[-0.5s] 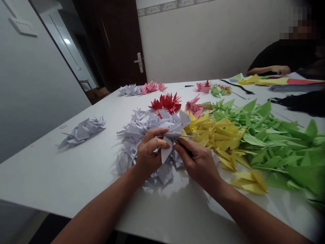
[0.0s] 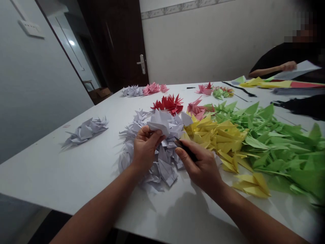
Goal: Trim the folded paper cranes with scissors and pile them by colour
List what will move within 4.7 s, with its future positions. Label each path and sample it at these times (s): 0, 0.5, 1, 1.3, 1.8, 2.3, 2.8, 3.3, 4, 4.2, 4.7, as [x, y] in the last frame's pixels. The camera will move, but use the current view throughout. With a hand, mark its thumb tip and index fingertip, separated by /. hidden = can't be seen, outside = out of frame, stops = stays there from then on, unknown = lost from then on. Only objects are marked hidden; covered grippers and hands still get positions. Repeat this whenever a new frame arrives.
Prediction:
small black scissors: [186, 150] [184, 150] [184, 150] [183, 149] [184, 151] [184, 150] [183, 152] [181, 155] stops
white paper crane: [159, 124] [163, 129] [163, 129] [162, 128] [162, 128] [162, 128] [161, 121] [167, 133] stops
left hand: [163, 130]/[154, 132] [169, 134]/[161, 136] [168, 134]/[161, 134] [168, 135]/[159, 137] [168, 134]/[159, 137] [168, 135]/[159, 137] [161, 132]/[148, 125] [153, 130]/[151, 123] [155, 133]/[157, 130] stops
right hand: [178, 149]/[175, 143] [177, 148]/[173, 147] [177, 149]/[173, 147] [176, 149]/[172, 147] [176, 150]/[172, 147] [177, 150]/[173, 146] [176, 152]/[173, 147] [173, 156]/[170, 149] stops

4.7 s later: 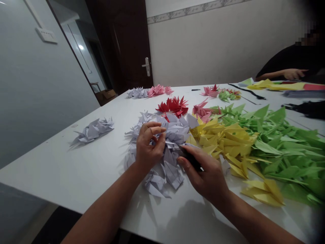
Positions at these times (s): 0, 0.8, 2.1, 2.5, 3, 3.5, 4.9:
small black scissors: [190, 158] [185, 165] [193, 149] [194, 149] [193, 151] [192, 154] hidden
white paper crane: hidden [91, 127] [179, 138] [182, 136] [178, 142] [166, 129] hidden
left hand: [163, 135]/[165, 133] [93, 133]/[89, 127] [173, 150]/[177, 149] [177, 153]/[184, 156] [171, 145]/[178, 145] [174, 135]/[167, 138] [92, 135]/[85, 128]
right hand: [181, 159]/[178, 150] [178, 168]/[176, 158] [186, 149]/[182, 143] [186, 147]/[182, 147] [186, 150]/[180, 148] [185, 153]/[180, 147] unknown

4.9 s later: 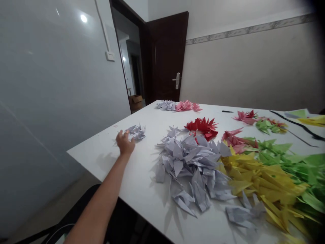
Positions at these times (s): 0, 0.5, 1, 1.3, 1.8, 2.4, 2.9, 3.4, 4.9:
small black scissors: hidden hidden hidden outside [271, 165] [242, 127] [237, 128] [267, 130] [237, 131]
white paper crane: hidden [127, 143] [119, 146] [112, 149] [207, 100] [228, 116] [225, 116] [239, 117] [235, 120]
left hand: [135, 137]/[131, 130] [131, 144]/[131, 141] [120, 147]/[116, 144] [114, 149]/[111, 151] [197, 109]/[186, 115] [224, 119]/[216, 123] [223, 119]/[218, 121] [220, 127]/[230, 126] [223, 131]/[230, 119]

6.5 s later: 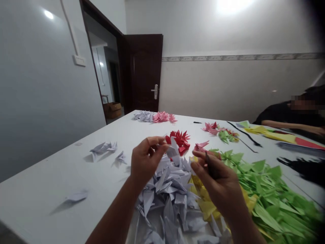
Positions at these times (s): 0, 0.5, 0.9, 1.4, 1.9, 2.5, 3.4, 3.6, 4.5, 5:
small black scissors: [209, 165] [216, 169] [216, 181] [207, 176] [207, 174] [205, 174] [206, 175] [215, 176] [169, 215] [194, 185]
white paper crane: [173, 149] [192, 160] [182, 154] [187, 160] [186, 158] [180, 149] [178, 148] [172, 146] hidden hidden
white paper crane: [120, 159] [120, 159] [120, 159] [120, 159] [120, 159] [120, 159] [120, 159] [120, 159] [122, 150] [178, 147]
left hand: [165, 145]/[163, 140] [189, 170]/[186, 152] [174, 159]/[171, 138] [179, 165]/[180, 142] [183, 163]/[183, 154] [185, 154]/[183, 152] [184, 152]/[179, 148] [174, 152]/[166, 137] [126, 146]/[125, 147] [177, 147]/[173, 144]
right hand: [192, 164]/[191, 154] [196, 166]/[194, 157] [204, 181]/[199, 161] [198, 172]/[192, 163] [198, 172]/[193, 162] [196, 171]/[191, 166] [199, 172]/[195, 167] [202, 174]/[199, 165] [160, 217]/[156, 206] [187, 186]/[177, 164]

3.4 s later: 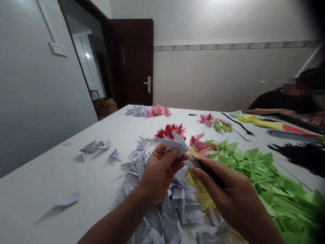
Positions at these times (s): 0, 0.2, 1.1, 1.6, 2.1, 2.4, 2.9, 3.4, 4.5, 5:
small black scissors: [207, 171] [216, 171] [168, 219] [195, 187] [208, 174] [205, 173] [209, 174] [206, 174] hidden hidden
white paper crane: [175, 144] [168, 141] hidden hidden hidden hidden hidden hidden hidden hidden
white paper crane: [115, 156] [115, 156] [114, 149] [176, 145] [173, 146] [175, 149] [173, 146] [169, 153] [157, 145] hidden
left hand: [181, 148]/[176, 143] [171, 147]/[162, 132] [118, 144]/[118, 145] [174, 143]/[169, 140] [171, 146]/[165, 136] [174, 150]/[170, 140] [170, 145]/[165, 140] [180, 155]/[177, 148] [160, 146]/[162, 146] [107, 141]/[102, 135]
right hand: [199, 169]/[194, 163] [202, 171]/[199, 160] [158, 222]/[153, 208] [187, 189]/[175, 163] [194, 166]/[183, 153] [194, 167]/[182, 154] [200, 175]/[192, 155] [199, 173]/[189, 155] unknown

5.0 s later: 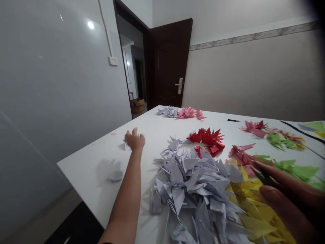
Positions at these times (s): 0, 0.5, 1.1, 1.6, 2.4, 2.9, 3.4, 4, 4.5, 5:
small black scissors: hidden hidden [251, 183] [256, 182] [244, 172] [244, 173] [247, 175] [260, 185] [278, 191] [262, 181]
white paper crane: hidden [131, 140] [153, 127] [220, 147] [225, 152] [224, 153] [224, 153] [239, 154] [242, 165] [243, 164]
left hand: [144, 134]/[140, 129] [138, 143]/[137, 140] [152, 127]/[152, 127] [223, 151]/[213, 146] [225, 158]/[221, 149] [226, 158]/[221, 151] [226, 158]/[221, 150] [217, 159]/[228, 164] [224, 171]/[232, 177] [223, 172]/[235, 177]

